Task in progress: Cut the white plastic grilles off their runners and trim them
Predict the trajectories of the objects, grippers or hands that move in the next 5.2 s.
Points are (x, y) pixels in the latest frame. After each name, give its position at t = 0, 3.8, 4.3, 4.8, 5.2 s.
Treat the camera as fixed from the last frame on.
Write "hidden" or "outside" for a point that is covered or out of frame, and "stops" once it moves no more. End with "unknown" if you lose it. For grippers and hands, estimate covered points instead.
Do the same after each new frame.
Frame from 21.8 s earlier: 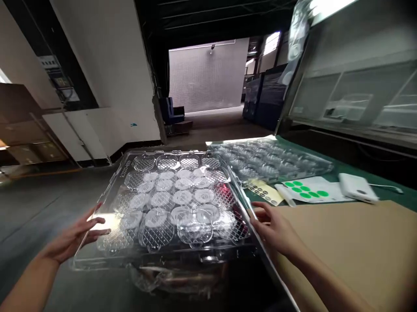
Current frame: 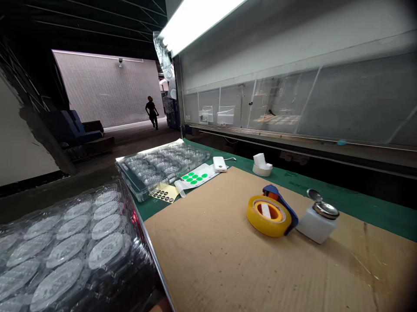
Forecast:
pair of white plastic grilles on a runner: hidden hidden (344, 243) (321, 294) outside

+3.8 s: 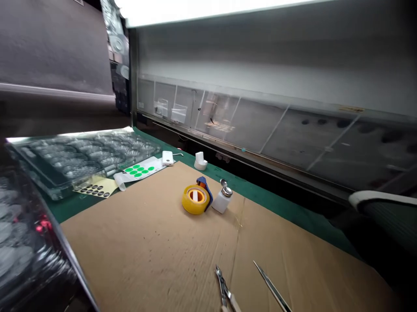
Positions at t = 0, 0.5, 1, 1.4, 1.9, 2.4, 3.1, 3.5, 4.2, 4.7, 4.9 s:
pair of white plastic grilles on a runner: hidden (224, 207) (210, 241) (226, 304) (203, 241) (189, 212) (210, 241) (212, 244) (220, 282) (220, 276) (219, 279)

